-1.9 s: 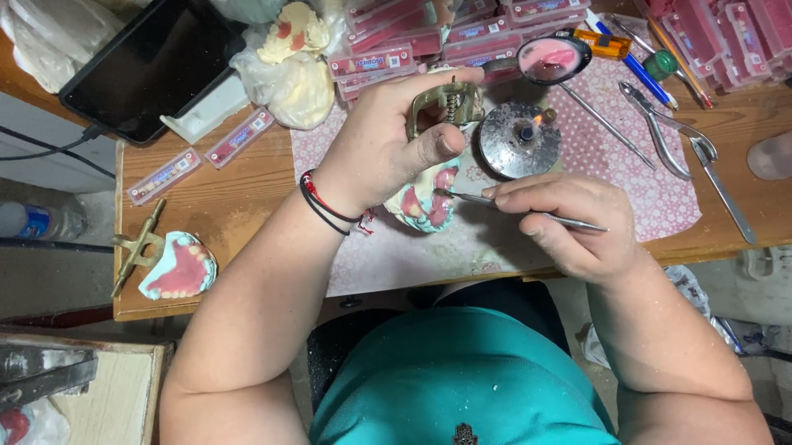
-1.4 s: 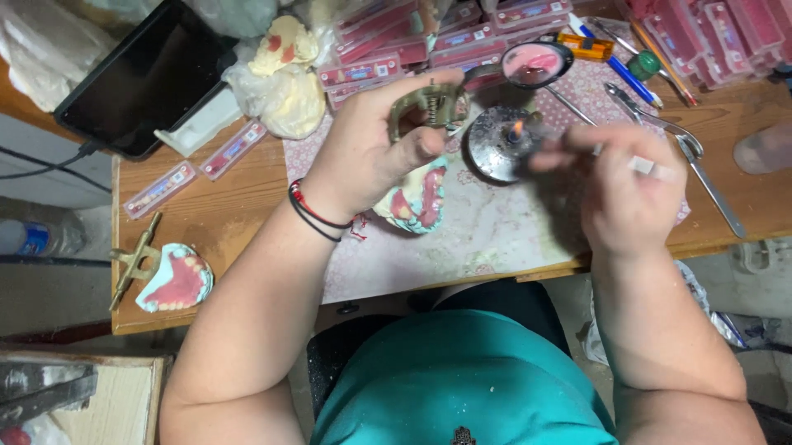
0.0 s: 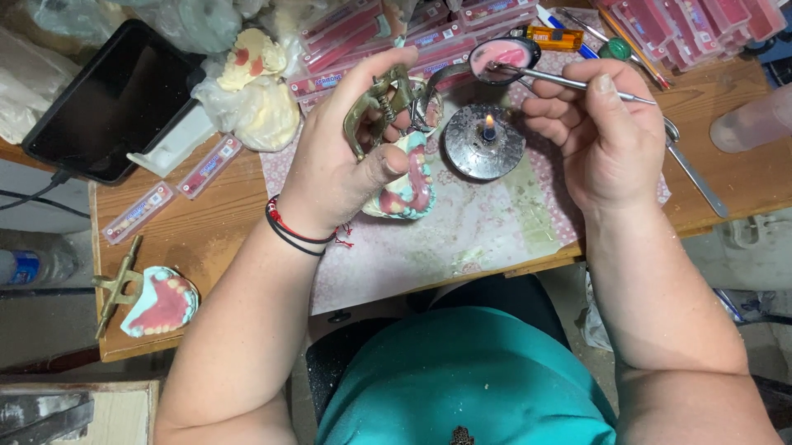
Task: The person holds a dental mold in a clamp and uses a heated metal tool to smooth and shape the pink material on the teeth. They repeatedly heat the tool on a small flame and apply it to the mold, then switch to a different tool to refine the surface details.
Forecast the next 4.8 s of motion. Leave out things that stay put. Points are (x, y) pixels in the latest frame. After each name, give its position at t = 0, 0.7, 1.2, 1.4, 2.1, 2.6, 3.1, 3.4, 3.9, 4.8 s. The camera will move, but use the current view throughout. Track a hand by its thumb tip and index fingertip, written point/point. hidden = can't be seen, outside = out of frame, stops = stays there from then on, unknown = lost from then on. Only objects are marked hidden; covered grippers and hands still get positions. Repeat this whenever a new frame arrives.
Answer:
slim metal wax carving tool: (572, 84) (564, 132) (543, 158) (512, 176) (487, 211) (481, 215) (479, 222) (480, 222) (486, 220) (573, 84)
left hand: (394, 160)/(413, 58) (407, 238)/(396, 52) (409, 272)/(417, 83) (406, 277)/(427, 90) (405, 279)/(437, 90) (397, 275)/(424, 75) (392, 267)/(421, 67) (392, 270)/(422, 70) (393, 268)/(418, 67) (424, 248)/(416, 69)
right hand: (596, 78)/(573, 72) (585, 123)/(560, 122) (564, 147)/(537, 152) (525, 169)/(500, 168) (488, 224)/(473, 209) (478, 234)/(460, 216) (477, 243)/(460, 220) (475, 242)/(460, 222) (482, 244)/(464, 218) (594, 82)/(571, 72)

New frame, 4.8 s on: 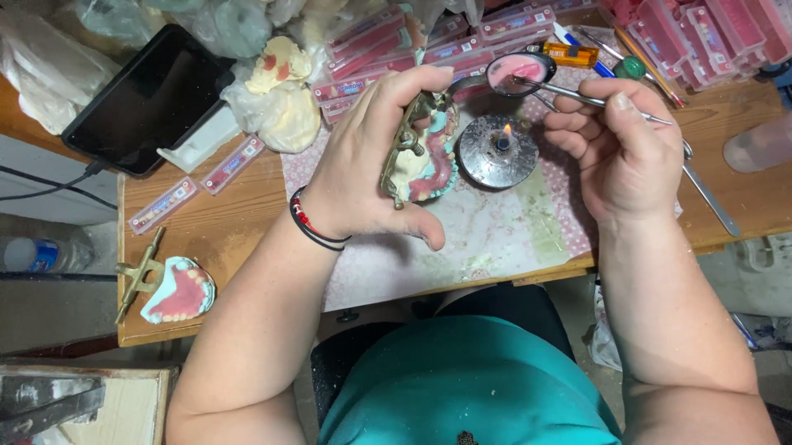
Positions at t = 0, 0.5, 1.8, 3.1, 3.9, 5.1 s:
brass articulator clamp with dental mold: (418, 148) (419, 150) (427, 166) (418, 168) (409, 164) (397, 155)
slim metal wax carving tool: (589, 100) (585, 103) (554, 168) (518, 218) (528, 220) (598, 160)
left hand: (440, 249)/(440, 80) (445, 247)/(441, 86) (457, 263)/(439, 132) (452, 272)/(426, 124) (438, 268)/(409, 108) (413, 259)/(380, 71)
right hand: (610, 98)/(588, 89) (605, 99)/(580, 89) (583, 160)/(556, 164) (535, 232)/(509, 215) (539, 235)/(517, 215) (608, 154)/(590, 146)

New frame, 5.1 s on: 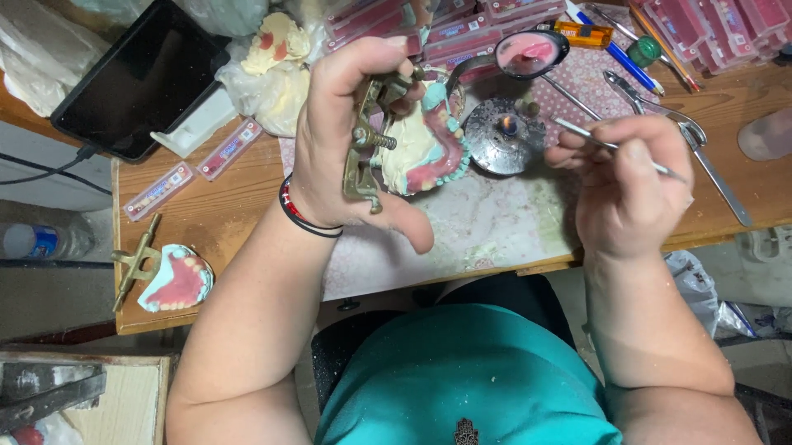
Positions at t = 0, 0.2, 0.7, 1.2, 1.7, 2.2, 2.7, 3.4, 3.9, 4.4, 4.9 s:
brass articulator clamp with dental mold: (402, 142) (412, 129) (427, 142) (425, 148) (424, 149) (413, 148) (412, 150) (412, 150) (410, 149) (392, 142) (381, 141)
slim metal wax carving tool: (613, 148) (584, 144) (588, 147) (587, 145) (587, 147) (509, 225) (492, 224) (486, 229) (487, 221) (480, 244) (489, 237)
left hand: (418, 252)/(385, 50) (428, 233)/(378, 36) (437, 249)/(413, 74) (422, 249)/(431, 73) (418, 243)/(441, 71) (418, 245)/(448, 85) (430, 237)/(449, 82) (450, 215)/(446, 77) (440, 214)/(444, 72) (381, 236)/(409, 51) (365, 239)/(382, 41)
right hand: (623, 142)/(604, 134) (590, 135)/(580, 132) (594, 139)/(577, 134) (601, 139)/(581, 135) (598, 139)/(582, 135) (515, 231)/(485, 217) (495, 233)/(474, 216) (482, 236)/(461, 219) (482, 231)/(463, 210) (482, 263)/(466, 236) (490, 254)/(476, 232)

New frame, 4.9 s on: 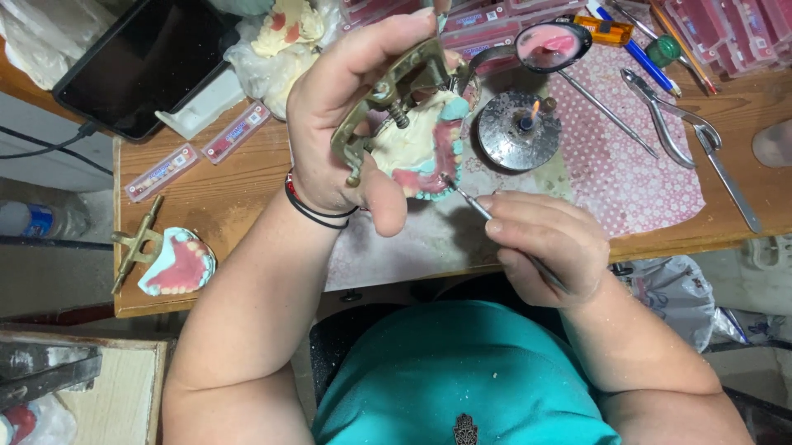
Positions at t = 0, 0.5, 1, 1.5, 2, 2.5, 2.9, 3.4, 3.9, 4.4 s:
brass articulator clamp with dental mold: (406, 126) (402, 123) (405, 116) (420, 121) stops
slim metal wax carving tool: (505, 232) (507, 237) (647, 90) (635, 91) (631, 95) (612, 126) (610, 132) (551, 198) (568, 202) (570, 202)
left hand: (385, 228)/(411, 21) (379, 228)/(396, 15) (360, 199)/outside (376, 176)/(425, 3) (373, 171)/(423, 4) (365, 195)/(419, 8) (374, 207)/(416, 21) (373, 224)/(420, 25) (384, 219)/(423, 25) (389, 210)/(424, 22)
right hand: (505, 250)/(491, 227) (507, 254)/(491, 237) (659, 85)/(641, 70) (649, 87)/(623, 75) (655, 94)/(624, 80) (628, 126)/(604, 116) (626, 126)/(605, 119) (563, 201)/(536, 194) (574, 204)/(548, 196) (579, 207)/(554, 195)

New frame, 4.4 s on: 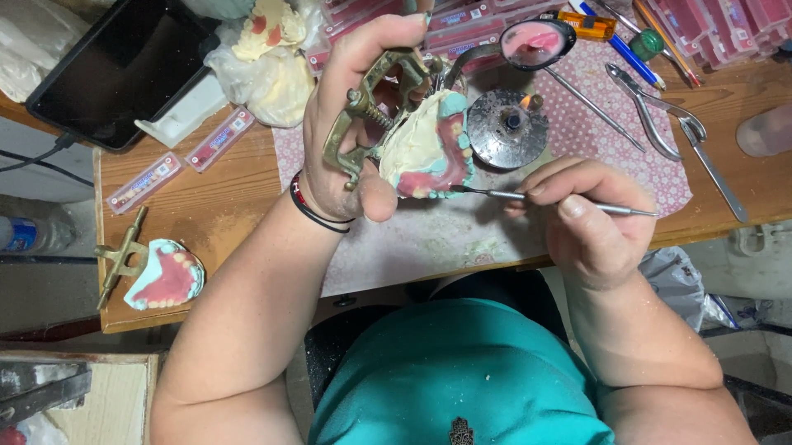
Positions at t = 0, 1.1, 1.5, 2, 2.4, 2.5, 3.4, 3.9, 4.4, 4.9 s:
brass articulator clamp with dental mold: (401, 129) (406, 128) (410, 140) (425, 144) (429, 144) (426, 145) (428, 155) stops
slim metal wax carving tool: (557, 201) (630, 102) (613, 129) (604, 129) (604, 131) (603, 133) (560, 204) (559, 205) (568, 204) (597, 187)
left hand: (373, 219)/(402, 26) (373, 197)/(413, 23) (358, 189)/(435, 41) (429, 140)/(457, 58) (434, 130)/(462, 63) (433, 131)/(461, 64) (432, 146)/(467, 75) (428, 144)/(464, 74) (422, 146)/(462, 75) (417, 142)/(457, 72)
right hand: (565, 207)/(540, 195) (637, 101)/(625, 86) (609, 129)/(597, 112) (624, 113)/(595, 118) (622, 115)/(593, 120) (620, 117)/(594, 121) (567, 214)/(542, 198) (570, 213)/(544, 205) (579, 213)/(554, 201) (608, 190)/(582, 184)

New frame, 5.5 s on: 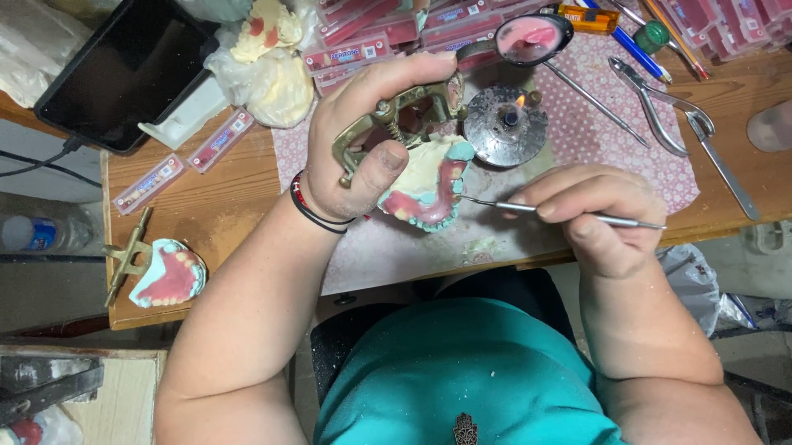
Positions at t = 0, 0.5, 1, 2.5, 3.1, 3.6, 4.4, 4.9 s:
brass articulator clamp with dental mold: (411, 148) (406, 150) (405, 151) (404, 145) (400, 144) (400, 144) (387, 129) (292, 135)
slim metal wax carving tool: (562, 213) (559, 215) (564, 215) (586, 208) (558, 220) (560, 219) (619, 102) (588, 144)
left hand: (397, 149)/(440, 66) (391, 145)/(433, 61) (385, 152)/(430, 62) (371, 168)/(416, 61) (369, 168)/(416, 57) (365, 165)/(413, 56) (356, 135)/(390, 24) (225, 129)/(191, 14)
right hand: (574, 225)/(540, 214) (566, 225)/(537, 215) (573, 226)/(544, 215) (599, 218)/(564, 206) (571, 234)/(539, 223) (574, 233)/(540, 221) (633, 150)/(611, 95) (577, 149)/(568, 140)

